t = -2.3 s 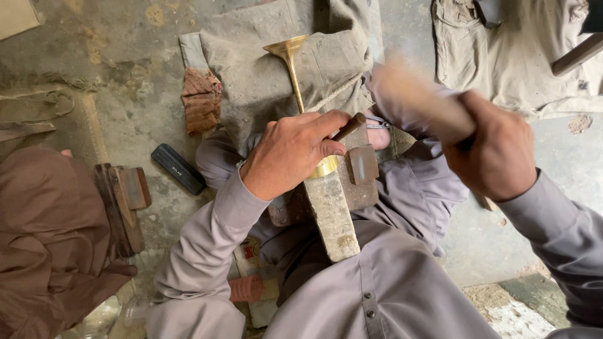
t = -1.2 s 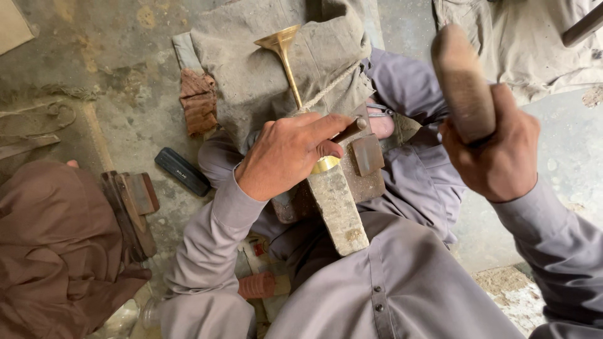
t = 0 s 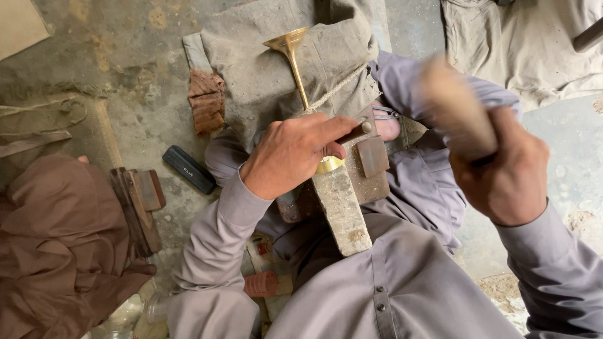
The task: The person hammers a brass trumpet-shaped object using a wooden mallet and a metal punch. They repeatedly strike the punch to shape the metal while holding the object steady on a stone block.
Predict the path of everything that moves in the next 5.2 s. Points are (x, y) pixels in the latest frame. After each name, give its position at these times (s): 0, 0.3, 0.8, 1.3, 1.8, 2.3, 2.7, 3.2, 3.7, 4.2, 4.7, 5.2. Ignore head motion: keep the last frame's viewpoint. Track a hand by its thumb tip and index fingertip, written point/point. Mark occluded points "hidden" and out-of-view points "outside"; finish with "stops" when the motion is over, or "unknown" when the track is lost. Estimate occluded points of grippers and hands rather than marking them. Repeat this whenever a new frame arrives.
flat wooden mallet: (466, 122) (438, 145) (465, 150) (497, 119) (442, 62) (468, 55) (446, 63) (441, 141) (462, 143) (457, 113) (452, 77) (454, 32)
small metal punch: (351, 136) (351, 143) (250, 137) (333, 122) (327, 121) (334, 110) (352, 98) (382, 117) (377, 108) (372, 110) (348, 108) (328, 116)
left hand: (331, 139)/(355, 121) (337, 152)/(347, 138) (263, 137)/(251, 126) (352, 129)/(332, 120) (348, 126)/(327, 127) (353, 119)/(329, 104) (358, 121)/(346, 93) (369, 121)/(380, 117) (371, 133)/(371, 104) (361, 128)/(367, 110) (358, 130)/(337, 111) (348, 128)/(326, 123)
right hand: (457, 141)/(473, 114) (456, 158)/(461, 135) (445, 170)/(471, 156) (473, 156)/(489, 124) (475, 82)/(487, 16) (469, 58)/(449, 29) (460, 90)/(454, 45) (429, 171)/(441, 142) (453, 171)/(469, 139) (432, 151)/(447, 116) (470, 89)/(467, 45) (461, 73)/(463, 25)

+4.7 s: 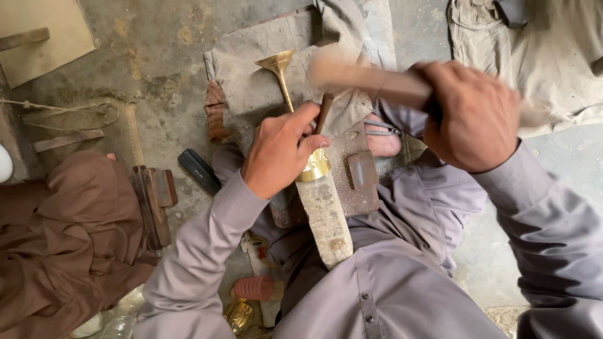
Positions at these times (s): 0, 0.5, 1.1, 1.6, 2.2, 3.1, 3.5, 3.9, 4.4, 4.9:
flat wooden mallet: (419, 92) (396, 52) (408, 66) (332, 26) (351, 35) (338, 34) (346, 51) (355, 39) (392, 57) (407, 59)
small metal punch: (321, 119) (303, 126) (267, 118) (275, 112) (280, 114) (282, 118) (283, 117) (288, 117) (296, 118) (305, 112)
left hand: (331, 140)/(311, 121) (320, 137)/(302, 132) (287, 121)/(269, 112) (295, 117)/(279, 115) (299, 120)/(282, 121) (301, 122)/(285, 126) (302, 122)/(286, 123) (306, 123)/(289, 126) (313, 125)/(294, 123) (320, 127)/(300, 112)
right hand: (438, 104)/(430, 61) (408, 89)/(400, 46) (466, 89)/(441, 51) (399, 42)/(369, 9) (374, 23)/(351, 13) (406, 33)/(357, 11) (390, 50)/(362, 25) (400, 51)/(378, 35) (411, 55)/(385, 30) (435, 60)/(409, 39)

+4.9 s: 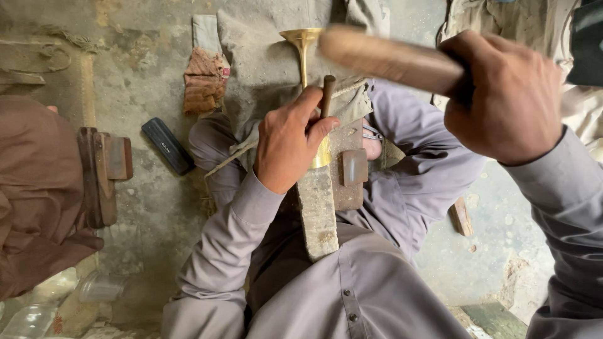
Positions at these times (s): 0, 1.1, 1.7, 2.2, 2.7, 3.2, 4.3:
flat wooden mallet: (443, 74) (317, 73) (308, 55) (400, 41) (473, 52) (492, 77) (313, 32)
small metal punch: (325, 102) (271, 143) (273, 131) (289, 110) (335, 107) (339, 108) (279, 124)
left hand: (337, 120)/(319, 100) (290, 142)/(277, 141) (286, 136)/(284, 132) (304, 125)/(290, 98) (339, 127)/(335, 95) (341, 128)/(341, 93) (292, 129)/(285, 129)
right hand: (466, 81)/(452, 56) (380, 65)/(334, 37) (324, 30)/(310, 15) (423, 32)/(401, 11) (485, 84)/(473, 56) (499, 100)/(508, 69) (337, 24)/(313, 4)

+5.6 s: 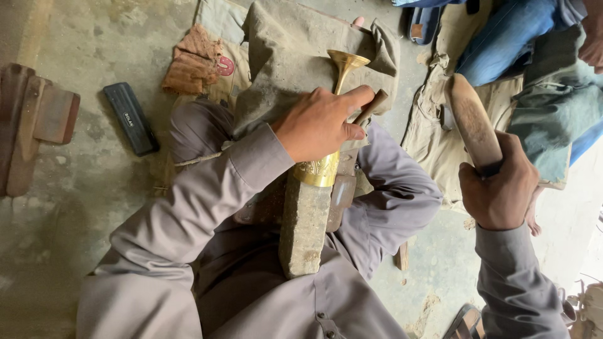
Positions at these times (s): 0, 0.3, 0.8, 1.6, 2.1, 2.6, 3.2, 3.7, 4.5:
flat wooden mallet: (481, 137) (481, 124) (460, 122) (467, 130) (455, 122) (448, 134) (434, 154) (410, 209) (418, 245)
small metal punch: (367, 111) (372, 115) (375, 121) (373, 125) (370, 125) (367, 126) (353, 129) (157, 165) (153, 178)
left hand: (365, 136)/(363, 104) (369, 138)/(364, 112) (368, 140)/(370, 115) (367, 143)/(374, 115) (366, 145)/(372, 117) (362, 144)/(374, 114) (355, 146)/(348, 124) (179, 169)/(160, 156) (176, 179)/(158, 180)
right hand: (470, 164)/(487, 144) (449, 163)/(464, 137) (440, 158)/(451, 130) (440, 162)/(450, 138) (440, 154)/(450, 131) (447, 147)/(451, 129) (457, 166)/(458, 146) (393, 210)/(412, 202) (401, 250)/(412, 229)

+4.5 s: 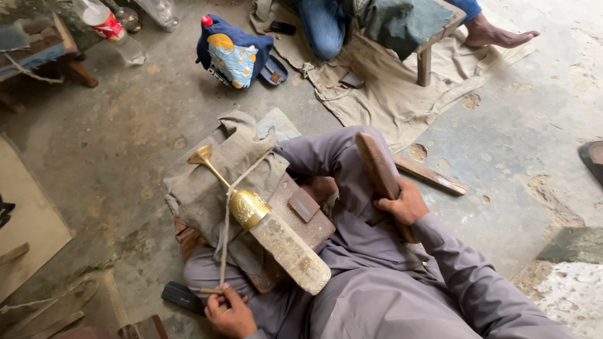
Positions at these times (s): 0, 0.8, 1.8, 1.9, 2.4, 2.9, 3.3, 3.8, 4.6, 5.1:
flat wooden mallet: (387, 186) (378, 189) (363, 161) (352, 150) (305, 148) (282, 145) (287, 126) (287, 146) (291, 145) (299, 147)
small metal punch: (217, 291) (216, 316) (248, 184) (260, 179) stops
left hand: (226, 283)/(223, 291) (216, 303)/(209, 310) (259, 190)/(250, 175) (269, 186)/(258, 177) (268, 183)/(258, 176) (269, 185)/(259, 187) (267, 184)/(257, 182) (269, 187)/(260, 185) (269, 187)/(261, 180) (268, 184)/(260, 178)
right hand: (373, 201)/(376, 179) (369, 207)/(370, 182) (350, 184)/(353, 165) (339, 174)/(344, 151) (315, 153)/(308, 136) (298, 146)/(282, 130) (300, 147)/(287, 133) (303, 149)/(289, 136) (307, 146)/(292, 133) (311, 148)/(299, 138)

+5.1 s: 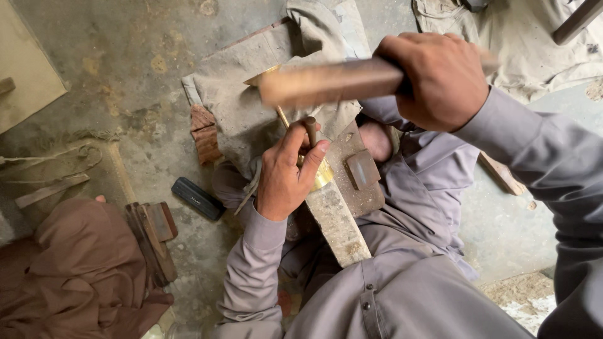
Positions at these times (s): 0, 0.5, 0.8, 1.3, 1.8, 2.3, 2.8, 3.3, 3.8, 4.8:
flat wooden mallet: (372, 78) (392, 87) (406, 68) (395, 80) (385, 70) (380, 63) (416, 130) (366, 243) (366, 243) hidden
small metal punch: (312, 136) (310, 132) (313, 123) (317, 125) (317, 125) (313, 125) (254, 205) hidden hidden hidden
left hand: (326, 142)/(315, 128) (323, 135)/(314, 122) (326, 133)/(308, 118) (329, 138)/(314, 122) (330, 139)/(317, 119) (326, 139)/(313, 125) (287, 197)/(277, 190) outside outside outside
right hand: (397, 92)/(384, 71) (413, 95)/(401, 71) (418, 102)/(413, 58) (416, 90)/(397, 67) (405, 86)/(385, 59) (399, 84)/(384, 57) (414, 158)/(425, 127) (461, 180)/(497, 144) (408, 125)/(423, 93) (425, 75)/(442, 45)

